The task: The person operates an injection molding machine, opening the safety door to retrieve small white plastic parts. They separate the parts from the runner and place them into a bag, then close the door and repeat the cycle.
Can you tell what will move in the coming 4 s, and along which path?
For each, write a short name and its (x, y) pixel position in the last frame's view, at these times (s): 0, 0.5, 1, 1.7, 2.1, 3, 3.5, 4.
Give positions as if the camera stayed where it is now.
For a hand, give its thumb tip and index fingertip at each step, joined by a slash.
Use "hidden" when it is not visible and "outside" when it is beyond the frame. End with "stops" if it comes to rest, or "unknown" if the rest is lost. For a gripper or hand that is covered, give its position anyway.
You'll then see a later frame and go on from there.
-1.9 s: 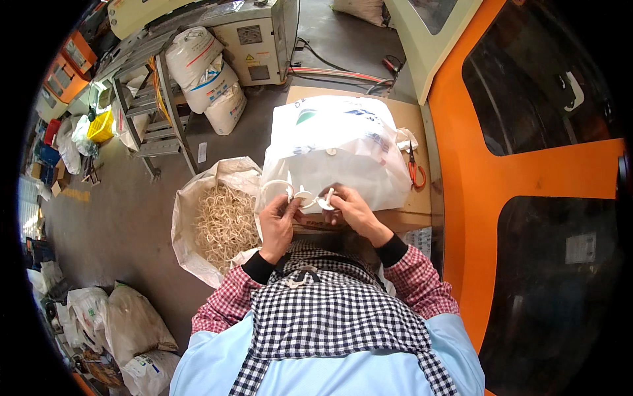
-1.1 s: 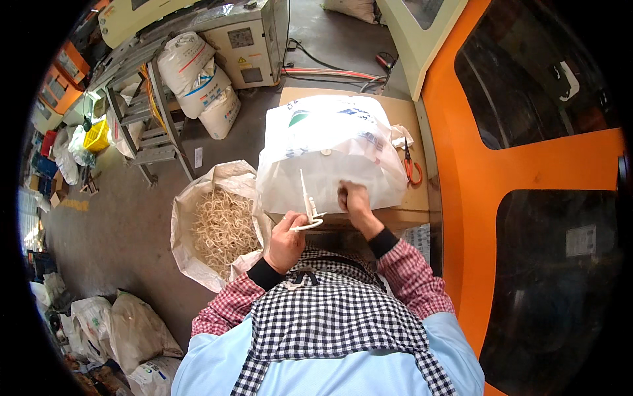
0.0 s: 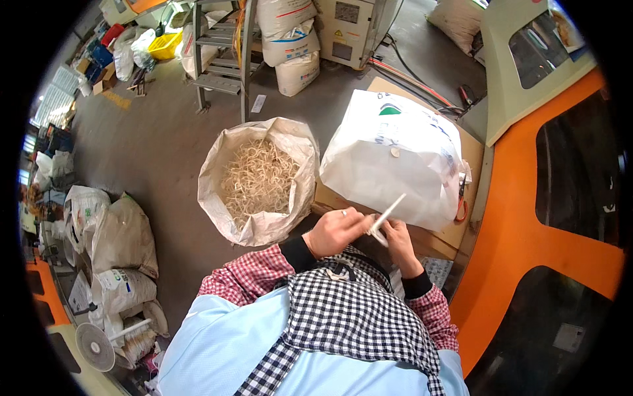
white curved plastic runner: (376, 227) (246, 172) hidden hidden hidden hidden hidden hidden
small white plastic disc with stem: (382, 213) (410, 173) hidden hidden hidden hidden hidden hidden
small white plastic disc with stem: (395, 152) (395, 152) (395, 176) (394, 222) (394, 225) (386, 165) hidden hidden
left hand: (365, 220)/(368, 212) (252, 185)/(241, 171) (312, 221)/(313, 218) (395, 214)/(399, 223) (391, 216)/(397, 226) (385, 173)/(388, 162) outside outside
right hand: (380, 216)/(371, 221) (412, 171)/(414, 176) (398, 154)/(400, 152) (406, 232)/(411, 225) (410, 234)/(415, 226) (416, 248)/(418, 239) (396, 313)/(401, 308) (395, 326)/(400, 323)

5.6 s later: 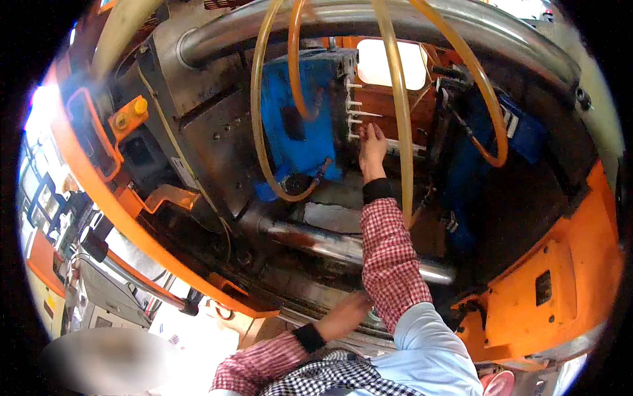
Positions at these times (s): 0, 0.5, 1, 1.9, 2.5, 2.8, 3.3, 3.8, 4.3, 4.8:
white plastic runner with molded discs: (354, 112) (362, 117) (355, 205) (404, 338) (401, 342) (403, 339) (409, 343) (399, 337) (232, 355) hidden
small white plastic disc with stem: (350, 86) (359, 95) (336, 186) (390, 322) (384, 327) (388, 325) (408, 318) (379, 323) (217, 376) hidden
small white plastic disc with stem: (351, 103) (360, 110) (349, 199) (401, 334) (395, 339) (401, 336) (407, 335) (391, 333) (229, 363) hidden
small metal inserts: hidden hidden hidden hidden hidden (382, 298) (375, 300) (367, 303) (235, 388) (239, 352)
left hand: (364, 314)/(370, 305) (393, 311)/(397, 296) (389, 313)/(395, 300) (384, 303)/(381, 298) (382, 302)/(383, 296) (379, 286)/(384, 291) (380, 305)/(376, 300) (373, 294)/(370, 302) (229, 384)/(236, 386) (238, 350)/(246, 357)
right hand: (371, 124)/(372, 122) (378, 118)/(378, 119) (378, 204)/(376, 206) (422, 343)/(423, 343) (415, 347)/(418, 347) (418, 345)/(421, 344) (414, 350)/(419, 347) (409, 342)/(412, 338) (237, 353)/(232, 347) (245, 355)/(243, 350)

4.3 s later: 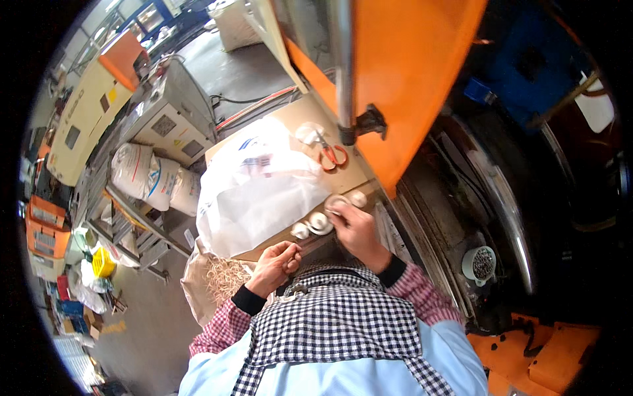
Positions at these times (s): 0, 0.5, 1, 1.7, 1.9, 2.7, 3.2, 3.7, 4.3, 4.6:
small metal inserts: (296, 250) (341, 217) (449, 213) (444, 211) (440, 210) (435, 205) (474, 187) (463, 188) (444, 195) (450, 196)
left hand: (292, 244)/(299, 250) (341, 214)/(344, 226) (447, 208)/(455, 210) (445, 206)/(450, 212) (440, 204)/(446, 210) (435, 200)/(437, 213) (477, 181)/(472, 195) (466, 183)/(468, 198) (445, 193)/(451, 203) (454, 189)/(457, 198)
right hand: (333, 215)/(333, 207) (347, 224)/(347, 218) (545, 150)/(541, 148) (544, 110)/(544, 113) (544, 111)/(545, 114) (535, 113)/(537, 110) (478, 193)/(480, 188) (561, 121)/(562, 120) (550, 102)/(552, 100) (553, 114)/(557, 107)

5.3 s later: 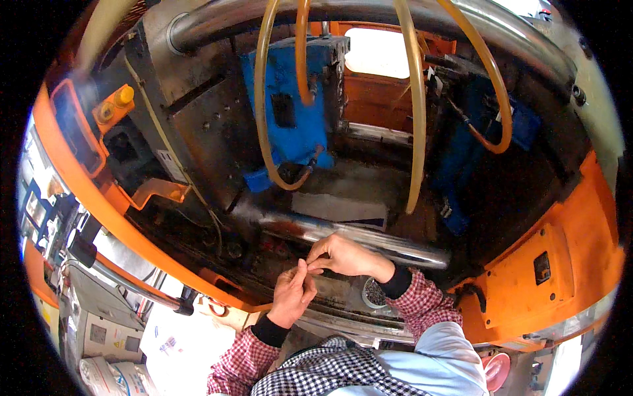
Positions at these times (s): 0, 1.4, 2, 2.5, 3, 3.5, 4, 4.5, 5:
orange sliding safety door with windows: (104, 213) (104, 213) (104, 213) (104, 213) (104, 213) (104, 213) (86, 179) (125, 156) (296, 219)
small metal inserts: (305, 265) hidden (294, 272) hidden hidden hidden hidden hidden hidden
left hand: (301, 260)/(318, 273) (292, 291)/(298, 282) (289, 270)/(302, 279) (284, 273)/(308, 281) (267, 288)/(289, 295) (276, 297)/(285, 300) (168, 281)/(170, 283) (257, 343)/(261, 334) (448, 388)/(454, 368)
right hand: (312, 270)/(311, 265) (341, 109)/(338, 92) (301, 277)/(299, 268) (347, 138)/(346, 137) (343, 73)/(346, 74) (337, 94)/(342, 70) (329, 158)/(324, 145) (315, 363)/(315, 358) (325, 360)/(323, 353)

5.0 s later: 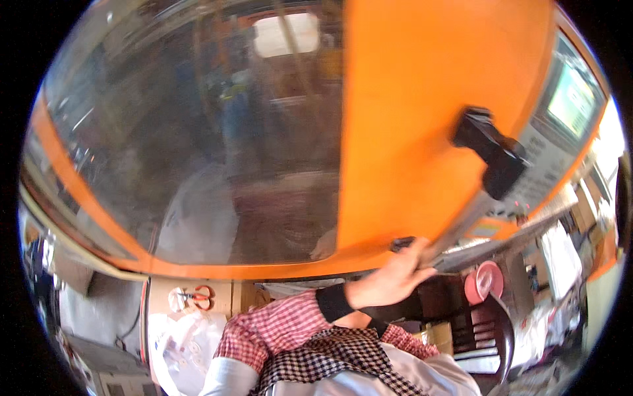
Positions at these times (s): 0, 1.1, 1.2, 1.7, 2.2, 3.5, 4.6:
orange sliding safety door with windows: (237, 148) (213, 220) stops
white plastic runner with molded discs: hidden hidden hidden (235, 394) (240, 390) outside outside
left hand: (432, 270)/(427, 249) outside outside outside (245, 393)/(247, 390) outside outside
right hand: (316, 313)/(311, 307) (209, 353)/(196, 356) (200, 353)/(194, 355) (227, 384)/(226, 384) (212, 375)/(211, 378) (213, 374)/(218, 370) (195, 360)/(207, 364)

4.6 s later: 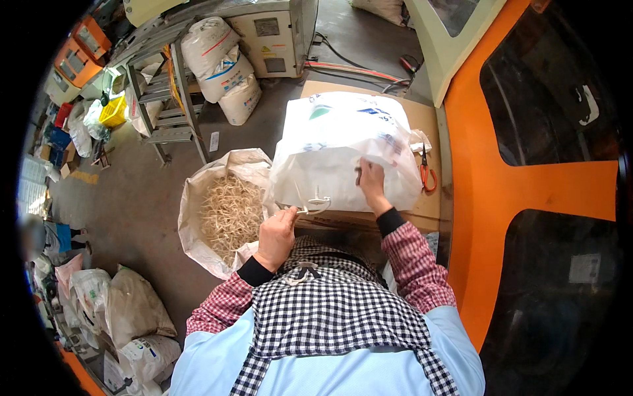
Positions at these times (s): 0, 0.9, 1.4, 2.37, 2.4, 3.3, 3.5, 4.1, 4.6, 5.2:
white plastic runner with molded discs: (302, 211) (318, 221) (318, 216) (289, 198) (290, 200) (282, 200) (291, 198) (298, 210) (323, 207) (325, 215)
small white plastic disc with stem: (318, 200) (335, 207) (341, 195) hidden hidden hidden hidden hidden hidden hidden
left hand: (295, 217)/(296, 209) (309, 226)/(307, 227) (316, 222)/(322, 222) (291, 211)/(287, 202) (290, 210)/(286, 203) (279, 206)/(279, 203) (291, 208)/(295, 203) (302, 213)/(306, 212) (314, 208)/(319, 208) (310, 217)/(310, 210)
right hand: (359, 158)/(353, 171) (338, 202)/(327, 201) (341, 195)/(336, 190) (326, 170)/(329, 174) (324, 170)/(328, 176) (357, 148)/(355, 151) (311, 197)/(302, 193) (309, 219)/(301, 212) (328, 217)/(325, 212) (346, 179)/(349, 182)

